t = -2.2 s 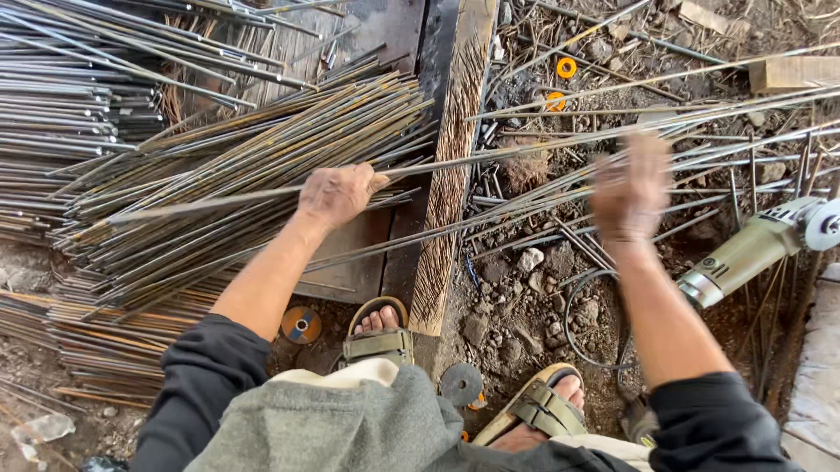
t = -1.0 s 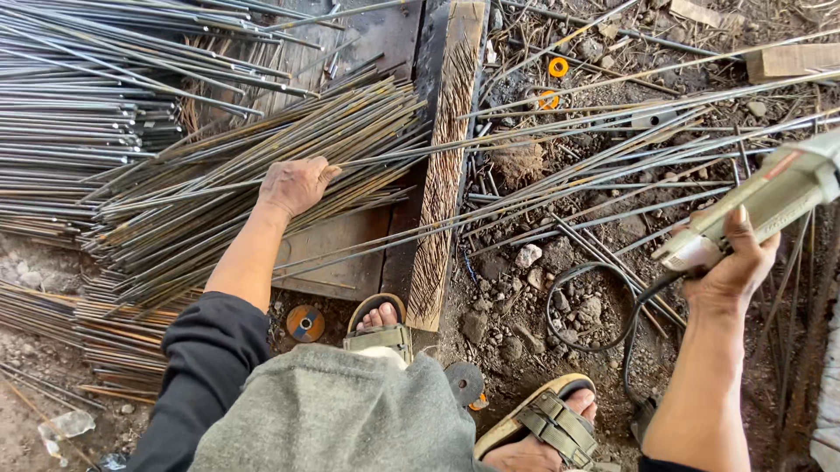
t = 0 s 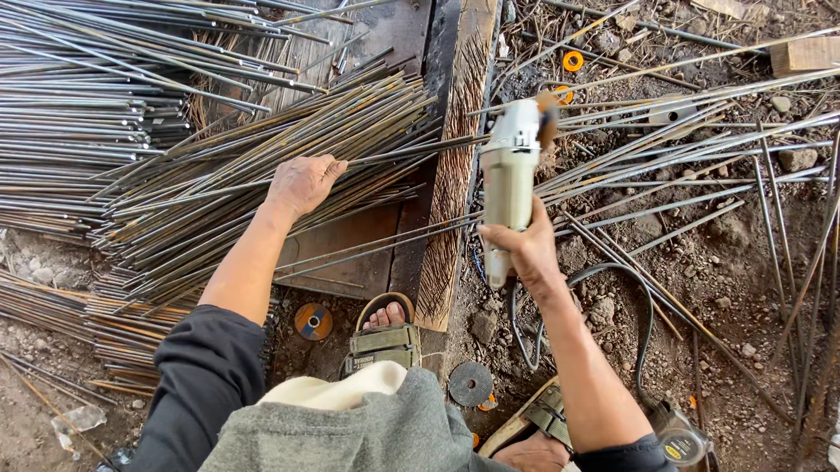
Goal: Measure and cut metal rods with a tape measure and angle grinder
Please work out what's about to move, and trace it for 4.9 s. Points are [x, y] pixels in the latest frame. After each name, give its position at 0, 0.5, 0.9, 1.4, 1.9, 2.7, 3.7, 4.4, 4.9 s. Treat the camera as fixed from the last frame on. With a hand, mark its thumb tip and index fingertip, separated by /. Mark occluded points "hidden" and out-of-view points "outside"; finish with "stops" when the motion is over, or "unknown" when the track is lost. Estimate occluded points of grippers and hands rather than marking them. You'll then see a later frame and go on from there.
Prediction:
pale green angle grinder: [512, 181] [456, 188] [456, 179] [453, 170] [458, 172] stops
left hand: [344, 159]/[329, 178] [344, 155]/[329, 178] [330, 158]/[324, 156] [449, 272]/[463, 274] [360, 160]/[340, 148] [363, 162]/[345, 173] stops
right hand: [472, 229]/[511, 191] [432, 239]/[475, 195] [425, 231]/[469, 188] [423, 219]/[471, 179] [433, 225]/[476, 183] [432, 222]/[476, 180] [431, 223]/[471, 182] [435, 229]/[473, 188] [433, 230]/[472, 188]

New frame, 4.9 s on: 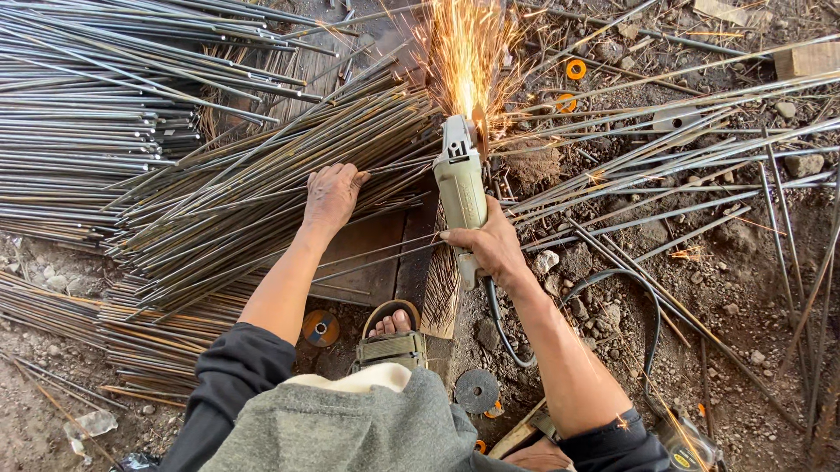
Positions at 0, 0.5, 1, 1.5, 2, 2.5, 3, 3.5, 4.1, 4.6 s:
pale green angle grinder: [461, 189] [463, 190] [462, 188] [461, 185] [461, 183] [462, 184] [464, 183] [518, 160] [605, 143] [617, 145]
bunch of long thin metal rods: [392, 167] [392, 167] [391, 165] [392, 165] [392, 164] [393, 164] [392, 162] [323, 159] [320, 178] [312, 183]
left hand: [370, 174]/[352, 185] [370, 173]/[352, 185] [370, 174]/[353, 185] [369, 174]/[352, 185] [370, 174]/[352, 184] [370, 174]/[353, 183] [369, 173]/[353, 184] [329, 158]/[318, 172] [341, 190]/[329, 192] [336, 197]/[319, 196]
right hand: [438, 239]/[476, 197] [439, 240]/[476, 199] [443, 239]/[477, 197] [440, 236]/[475, 196] [440, 234]/[477, 193] [439, 235]/[478, 192] [441, 233]/[474, 194] [484, 207]/[517, 170] [559, 183]/[593, 153] [572, 191]/[604, 160]

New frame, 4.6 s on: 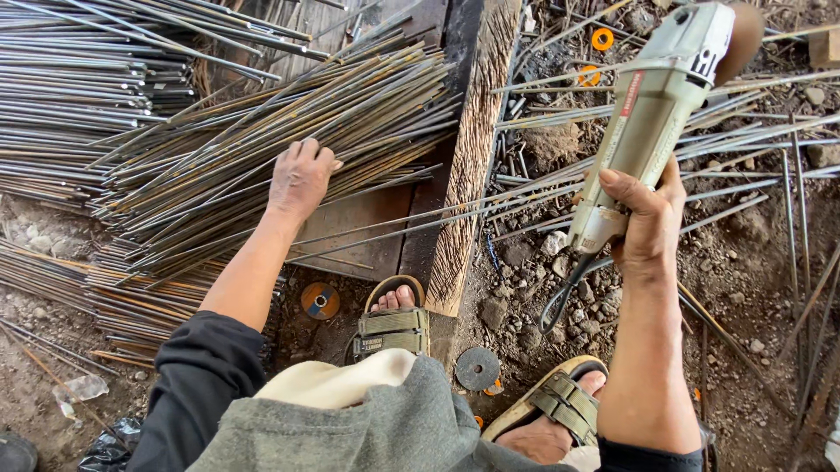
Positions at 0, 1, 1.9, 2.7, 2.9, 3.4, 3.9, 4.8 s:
pale green angle grinder: [652, 126] [670, 116] [647, 115] [603, 128] [602, 133] [608, 145] [638, 116] [757, 147]
bunch of long thin steel rods: [522, 191] [522, 191] [492, 195] [441, 165] [434, 168] [393, 178] [419, 173] [456, 160]
left hand: [339, 167]/[321, 166] [365, 163]/[382, 167] [499, 198]/[487, 205] [491, 152]/[488, 159] [478, 158]/[479, 159] [446, 167]/[445, 172] [462, 177]/[443, 175] [327, 184]/[309, 187]
right hand: [600, 173]/[633, 141] [617, 173]/[646, 134] [600, 181]/[630, 133] [573, 182]/[599, 135] [573, 182]/[596, 134] [580, 181]/[602, 136] [598, 179]/[622, 132] [703, 201]/[725, 159]

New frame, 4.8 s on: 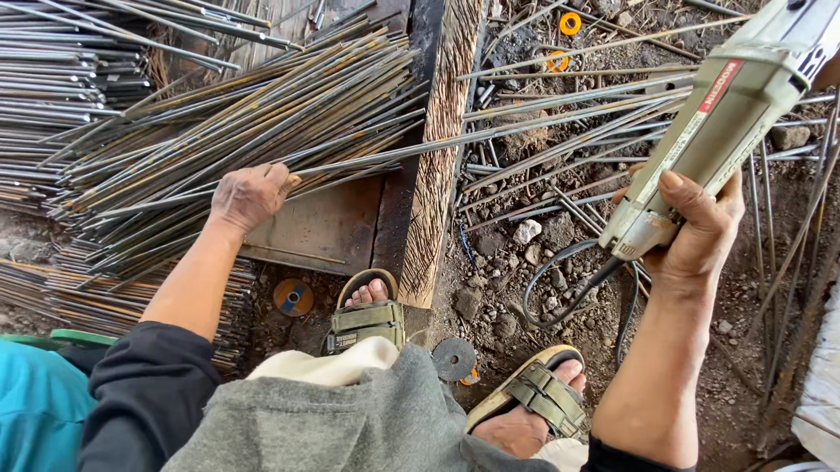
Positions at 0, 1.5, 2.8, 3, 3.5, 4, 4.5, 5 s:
pale green angle grinder: [715, 128] [576, 135] [420, 95] [421, 101] [423, 105] stops
bunch of long thin steel rods: [420, 148] [425, 111] [381, 63] [379, 66] [378, 65] [374, 64] [382, 70] [384, 71]
left hand: [295, 177]/[276, 181] [370, 109]/[345, 129] [348, 63]/[328, 95] stops
right hand: [663, 185]/[686, 141] [537, 185]/[579, 142] [395, 146]/[449, 112] [396, 146]/[452, 114] [394, 153]/[447, 118] [390, 149]/[439, 118] [397, 157]/[442, 122] [402, 159]/[444, 127]

